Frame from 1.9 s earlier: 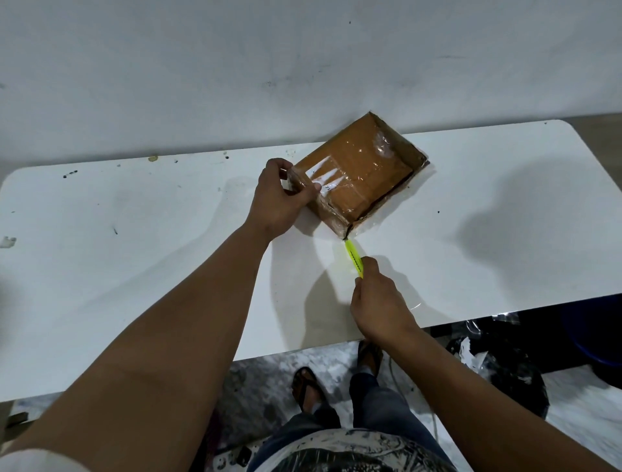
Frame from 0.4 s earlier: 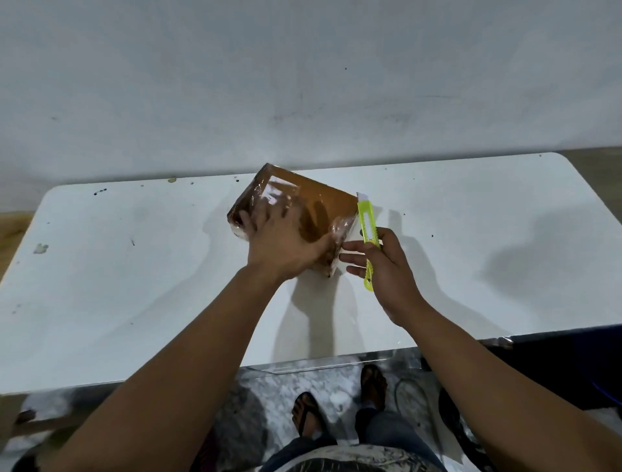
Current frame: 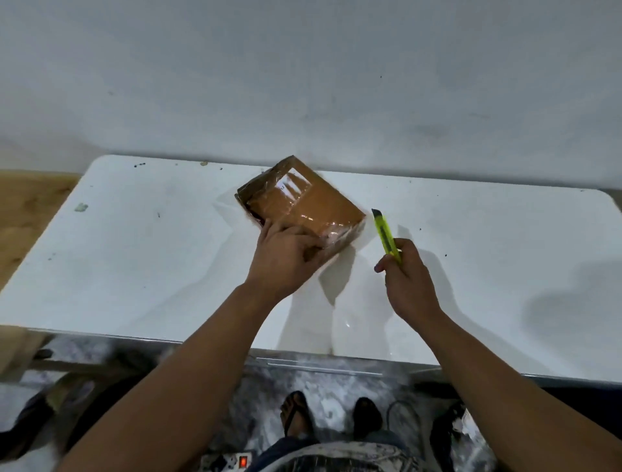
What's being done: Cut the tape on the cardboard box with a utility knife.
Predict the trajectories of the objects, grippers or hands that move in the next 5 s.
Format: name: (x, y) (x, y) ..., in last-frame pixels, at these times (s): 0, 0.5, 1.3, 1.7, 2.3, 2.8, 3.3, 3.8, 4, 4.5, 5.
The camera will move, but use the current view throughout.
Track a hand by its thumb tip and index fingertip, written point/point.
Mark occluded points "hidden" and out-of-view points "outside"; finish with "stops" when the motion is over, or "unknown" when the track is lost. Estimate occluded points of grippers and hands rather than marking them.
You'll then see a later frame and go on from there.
neon yellow utility knife: (388, 241) (375, 247) (369, 250) (367, 251) (367, 251) (367, 250) (365, 249) (366, 251) (366, 252) (361, 252) (359, 240)
left hand: (329, 250)/(324, 249) (298, 252)/(305, 235) (294, 246)/(315, 232) (298, 243)/(325, 227) (318, 233)/(323, 227) (319, 231)/(323, 226) stops
right hand: (389, 259)/(382, 252) (380, 261)/(375, 249) (375, 263)/(369, 252) (373, 266)/(367, 254) (374, 266)/(368, 254) (374, 263)/(368, 254) (373, 266)/(367, 250) (375, 266)/(367, 254) (374, 267)/(366, 253) (368, 270)/(362, 255) (381, 269)/(370, 257)

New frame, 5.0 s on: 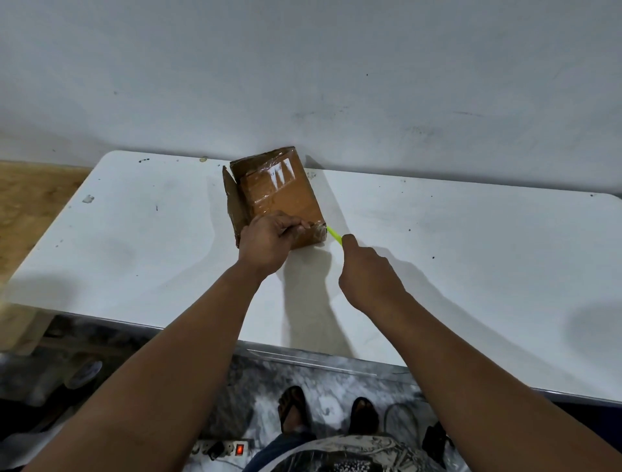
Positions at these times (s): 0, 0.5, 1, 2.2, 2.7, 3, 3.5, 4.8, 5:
brown taped cardboard box: (275, 199) (272, 198) (275, 199) (275, 196) (260, 202) (256, 210) stops
neon yellow utility knife: (338, 238) (341, 246) (341, 248) (323, 214) (283, 207) (270, 209) (317, 193) (326, 230) (324, 230)
left hand: (299, 225)/(306, 222) (296, 222)/(302, 222) (296, 224)/(304, 223) (272, 240)/(281, 244) (261, 236)/(256, 236) (247, 246)/(243, 235) (229, 245)/(235, 227) (248, 238)/(262, 224) (246, 237)/(262, 223)
right hand: (358, 268)/(349, 256) (345, 260)/(342, 254) (344, 263)/(342, 252) (328, 229)/(322, 211) (285, 222)/(278, 206) (270, 225)/(267, 211) (318, 207)/(317, 205) (329, 247)/(329, 244) (329, 246)/(326, 245)

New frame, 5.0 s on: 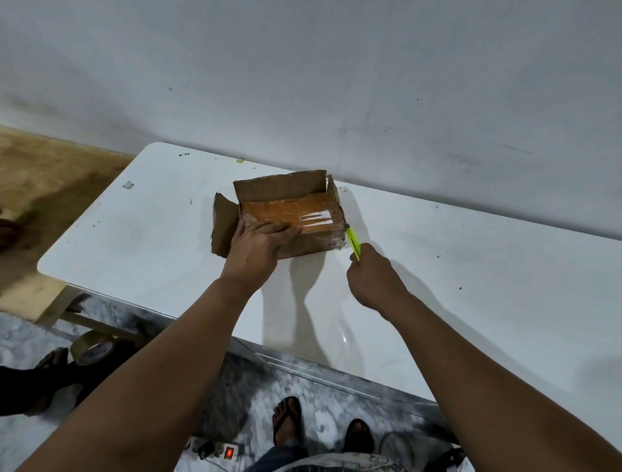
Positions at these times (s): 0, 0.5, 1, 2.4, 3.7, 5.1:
brown taped cardboard box: (285, 215) (271, 212) (270, 212) (260, 215) (257, 213) (262, 212)
neon yellow utility knife: (355, 245) (341, 264) (328, 271) (314, 260) (314, 246) (321, 253)
left hand: (275, 242)/(293, 230) (262, 239)/(268, 229) (284, 233)/(269, 233) (278, 234)/(270, 234) (274, 232)/(269, 228) (279, 229)/(269, 224)
right hand: (358, 262)/(355, 260) (348, 276)/(340, 274) (332, 284)/(329, 283) (326, 275)/(328, 276) (330, 263)/(328, 257) (333, 264)/(334, 263)

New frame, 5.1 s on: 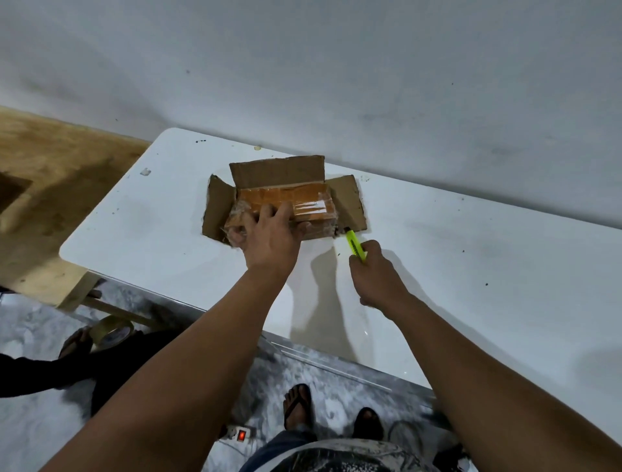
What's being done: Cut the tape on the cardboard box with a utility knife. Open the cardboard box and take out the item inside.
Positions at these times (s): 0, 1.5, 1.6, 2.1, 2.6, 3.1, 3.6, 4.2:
brown taped cardboard box: (284, 202) (281, 201) (281, 201) (280, 201) (278, 202) (279, 204) (285, 222) (302, 224)
neon yellow utility knife: (358, 248) (427, 243) (420, 244) (391, 239) stops
left hand: (301, 220)/(290, 214) (284, 228)/(287, 211) (283, 227)/(288, 210) (283, 227)/(287, 209) (227, 191)/(215, 171) (235, 206)/(217, 181) (270, 261)/(237, 240) (280, 269)/(290, 268)
right hand: (356, 257)/(357, 256) (438, 260)/(430, 258) (435, 263)/(434, 254) (384, 232)/(391, 221) (322, 204)/(346, 208) (321, 205)/(326, 208) (322, 188)/(340, 177) (315, 175)/(314, 183)

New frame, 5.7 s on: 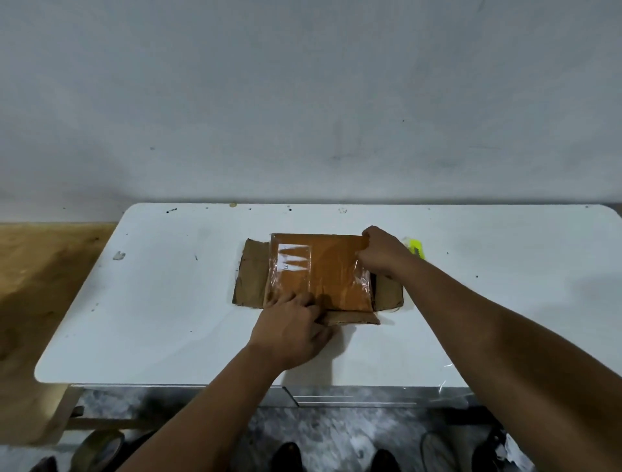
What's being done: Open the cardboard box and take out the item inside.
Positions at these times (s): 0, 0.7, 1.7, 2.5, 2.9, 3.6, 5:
brown taped cardboard box: (319, 275) (319, 268) (320, 265) (323, 266) (325, 266) (318, 266) (323, 263)
left hand: (334, 326)/(322, 315) (312, 283)/(314, 293) (317, 264)/(322, 254) (330, 284)/(325, 257) (330, 284)/(324, 258) (330, 282)/(324, 254) (310, 267)/(275, 263)
right hand: (360, 254)/(364, 236) (359, 227)/(358, 226) (338, 307)/(341, 286) (343, 285)/(376, 260) (382, 278)/(408, 264) (344, 292)/(343, 265) (360, 291)/(367, 264)

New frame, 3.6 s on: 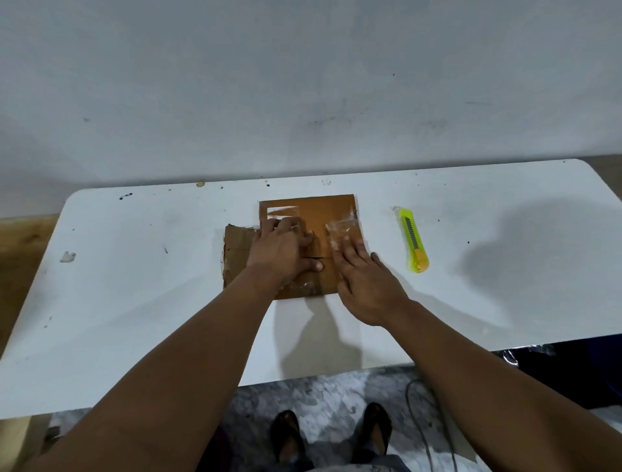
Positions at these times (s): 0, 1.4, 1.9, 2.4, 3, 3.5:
brown taped cardboard box: (307, 247) (313, 244) (318, 225) (477, 226) outside (604, 446)
left hand: (322, 263)/(312, 233) (300, 250)/(258, 248) (299, 236)/(270, 226) (428, 227)/(426, 192) outside (589, 421)/(570, 411)
right hand: (339, 275)/(335, 243) (355, 269)/(359, 240) (356, 257)/(371, 227) (517, 265)/(546, 264) outside outside

